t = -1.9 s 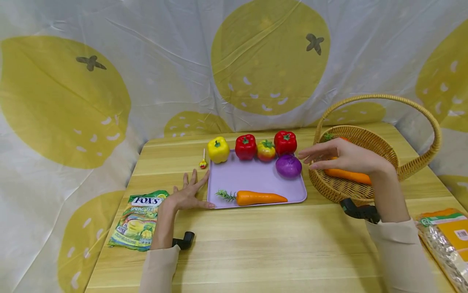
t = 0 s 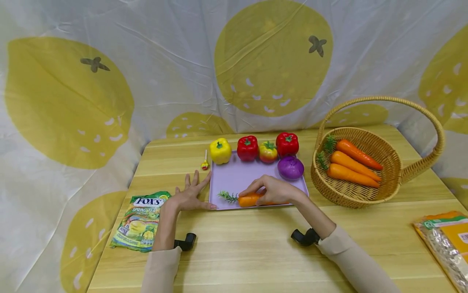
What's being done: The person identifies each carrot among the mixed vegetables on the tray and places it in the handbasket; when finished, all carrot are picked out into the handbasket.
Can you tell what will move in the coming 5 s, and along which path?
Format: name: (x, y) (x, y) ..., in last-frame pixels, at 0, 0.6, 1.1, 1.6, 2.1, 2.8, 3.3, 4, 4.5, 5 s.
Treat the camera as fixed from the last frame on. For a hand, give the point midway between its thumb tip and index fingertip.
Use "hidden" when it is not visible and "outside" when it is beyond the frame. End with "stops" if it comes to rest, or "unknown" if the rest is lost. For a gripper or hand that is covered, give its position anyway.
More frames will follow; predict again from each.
orange carrot with green leaves: (259, 199) (258, 199) (260, 199) (267, 196) (286, 186) (324, 173) (344, 163) (363, 155) (371, 154) (371, 151)
right hand: (243, 202) (243, 200) (244, 200) (251, 193) (269, 184) (304, 169) (328, 158) (351, 146) (357, 144) (356, 141)

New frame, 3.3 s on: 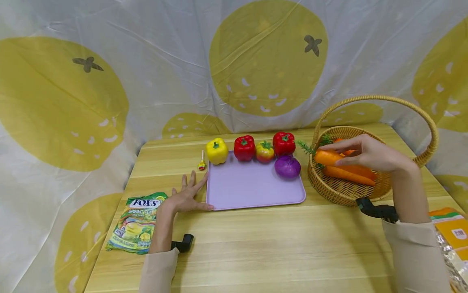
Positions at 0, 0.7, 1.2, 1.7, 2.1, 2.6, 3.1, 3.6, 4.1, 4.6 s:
orange carrot with green leaves: (341, 162) (359, 153) (367, 153) (367, 150) (361, 147) (354, 151) (350, 158) stops
right hand: (325, 157) (347, 145) (352, 142) (352, 139) (346, 137) (340, 142) (335, 150) (332, 153) stops

